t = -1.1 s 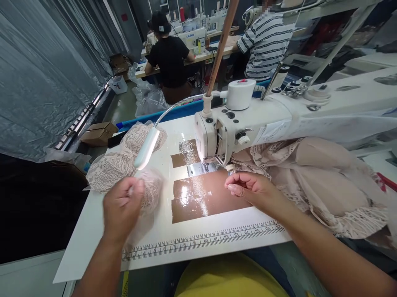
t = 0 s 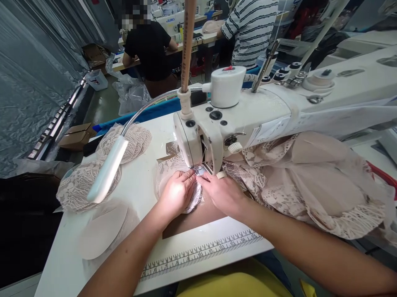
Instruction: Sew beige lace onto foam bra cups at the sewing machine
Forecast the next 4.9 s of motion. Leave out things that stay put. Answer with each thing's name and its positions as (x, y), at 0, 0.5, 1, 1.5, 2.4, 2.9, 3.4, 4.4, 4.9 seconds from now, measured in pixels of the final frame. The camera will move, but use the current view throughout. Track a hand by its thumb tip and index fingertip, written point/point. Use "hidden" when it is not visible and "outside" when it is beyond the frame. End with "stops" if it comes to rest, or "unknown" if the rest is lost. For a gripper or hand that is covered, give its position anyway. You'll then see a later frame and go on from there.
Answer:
beige lace-covered foam bra cup: (180, 186) (176, 180) (186, 208) (198, 225) (190, 214) (183, 203) (177, 208) (180, 204) (180, 204)
left hand: (196, 182)/(200, 179) (190, 179)/(194, 173) (186, 220)/(205, 213) (199, 201)/(206, 191) (190, 196)/(198, 174) (199, 205)/(198, 200) (193, 204)/(195, 208) (198, 209)/(204, 202) (203, 213)/(209, 203)
right hand: (207, 183)/(198, 177) (210, 185)/(199, 181) (208, 186)/(197, 186) (211, 186)/(201, 185) (209, 182)/(202, 181) (211, 182)/(208, 185) (216, 207)/(205, 199) (221, 211)/(209, 207) (221, 211)/(210, 210)

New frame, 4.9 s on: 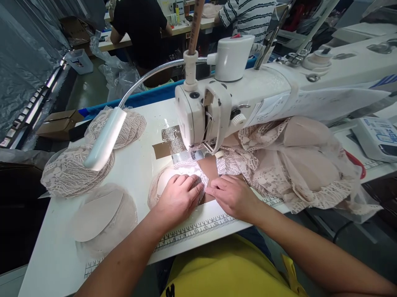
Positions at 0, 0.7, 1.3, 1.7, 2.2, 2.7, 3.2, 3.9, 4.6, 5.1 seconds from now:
beige lace-covered foam bra cup: (177, 186) (177, 185) (172, 181) (169, 168) (165, 159) (164, 159) (182, 187) (181, 183) (175, 170) (171, 166)
left hand: (200, 193)/(205, 185) (192, 184)/(199, 172) (183, 177)/(194, 166) (183, 168)/(192, 160) (186, 165)/(194, 161) (181, 164)/(191, 156) (189, 173)/(191, 172) (186, 176)/(195, 164) (188, 171)/(197, 164) (190, 168)/(195, 161)
right hand: (217, 192)/(206, 191) (215, 184)/(207, 185) (212, 181)/(207, 184) (206, 174)/(202, 175) (203, 167)/(195, 164) (204, 167)/(194, 164) (206, 164)/(198, 165) (202, 168)/(196, 165) stops

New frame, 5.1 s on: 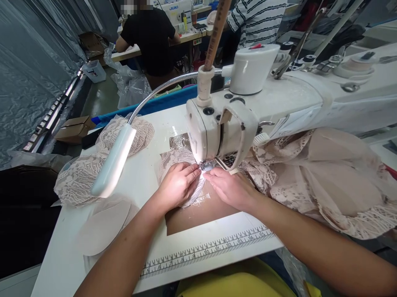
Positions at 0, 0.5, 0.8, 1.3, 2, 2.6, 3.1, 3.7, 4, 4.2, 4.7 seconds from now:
beige lace-covered foam bra cup: (179, 177) (177, 174) (178, 174) (178, 175) (177, 176) (178, 176) (177, 176) (175, 173) (173, 170) (173, 170) (170, 168)
left hand: (199, 180)/(204, 172) (200, 189)/(205, 178) (198, 190)/(205, 180) (202, 187)/(205, 175) (200, 194)/(204, 192) (204, 199)/(207, 192) (204, 192)/(208, 185) (202, 185)/(205, 175) (200, 184)/(203, 173) (201, 187)/(205, 180) (195, 178)/(199, 170)
right hand: (213, 180)/(204, 177) (214, 179)/(204, 175) (214, 182)/(204, 179) (214, 181)/(205, 176) (208, 183)/(207, 186) (210, 202)/(208, 201) (214, 188)/(206, 187) (214, 184)/(205, 180) (214, 181)/(204, 176) (214, 184)/(206, 182) (214, 181)/(203, 175)

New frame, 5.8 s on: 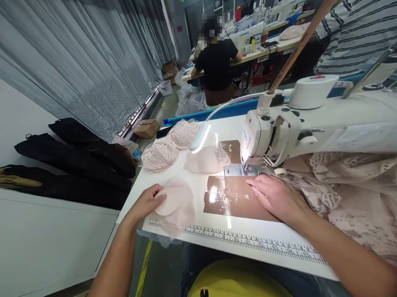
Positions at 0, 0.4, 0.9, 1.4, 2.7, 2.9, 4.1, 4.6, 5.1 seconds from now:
beige foam bra cup with lace and mesh: (173, 206) (239, 215) (240, 204) (241, 203) (229, 190) (229, 187) (228, 184) (227, 177) (227, 171)
left hand: (167, 193)/(162, 197) (236, 197)/(233, 193) (234, 173)/(233, 176) (244, 189)/(246, 177) (243, 186)/(246, 183) (241, 183)/(245, 179) (239, 183)/(251, 178) (236, 181)/(250, 176) (239, 184)/(244, 174)
right hand: (256, 185)/(246, 183) (259, 187)/(252, 190) (252, 188)/(248, 185) (254, 185)/(249, 181) (258, 186)/(252, 188) (258, 184)/(250, 185) (256, 182)/(247, 177) stops

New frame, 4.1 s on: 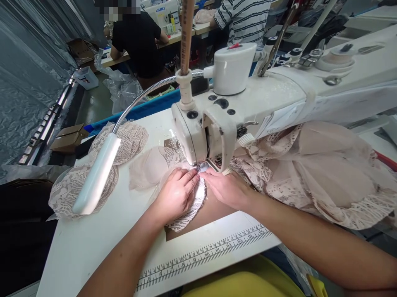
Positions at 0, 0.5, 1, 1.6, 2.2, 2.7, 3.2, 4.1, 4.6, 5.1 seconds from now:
beige foam bra cup with lace and mesh: (182, 196) (180, 187) (178, 181) (177, 179) (177, 179) (176, 180) (175, 178) (175, 177) stops
left hand: (194, 189)/(204, 177) (191, 186)/(202, 175) (194, 190)/(196, 174) (189, 187)/(189, 192) (195, 196)/(201, 181) (196, 196)/(199, 178) (191, 197)/(200, 186) (194, 199)/(203, 194) (197, 188)/(201, 178) (195, 184)/(200, 175)
right hand: (209, 180)/(200, 176) (209, 180)/(201, 178) (210, 180)/(200, 178) (211, 181)/(204, 183) (212, 183)/(201, 181) (214, 182)/(201, 176) (214, 187)/(201, 187) (213, 190)/(204, 191) (212, 193)/(206, 194) (215, 187)/(206, 188)

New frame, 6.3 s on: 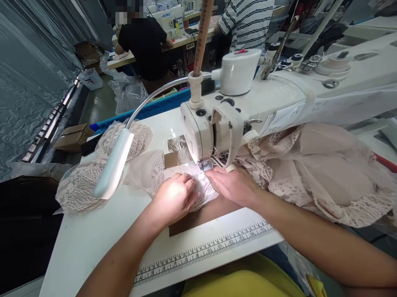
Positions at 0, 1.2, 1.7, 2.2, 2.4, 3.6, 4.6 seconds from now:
beige foam bra cup with lace and mesh: (185, 185) (181, 182) (177, 176) (171, 171) (170, 170) (166, 177) (176, 175)
left hand: (198, 193)/(197, 186) (202, 189)/(205, 178) (197, 185)/(203, 174) (191, 181)/(199, 172) (189, 178)/(196, 169) (248, 201)/(251, 181) (187, 177)/(181, 166)
right hand: (215, 177)/(210, 178) (213, 190)/(217, 194) (212, 188)/(207, 185) (211, 185)/(206, 183) (211, 184)/(204, 180) (250, 156)/(245, 158) (224, 201)/(225, 203)

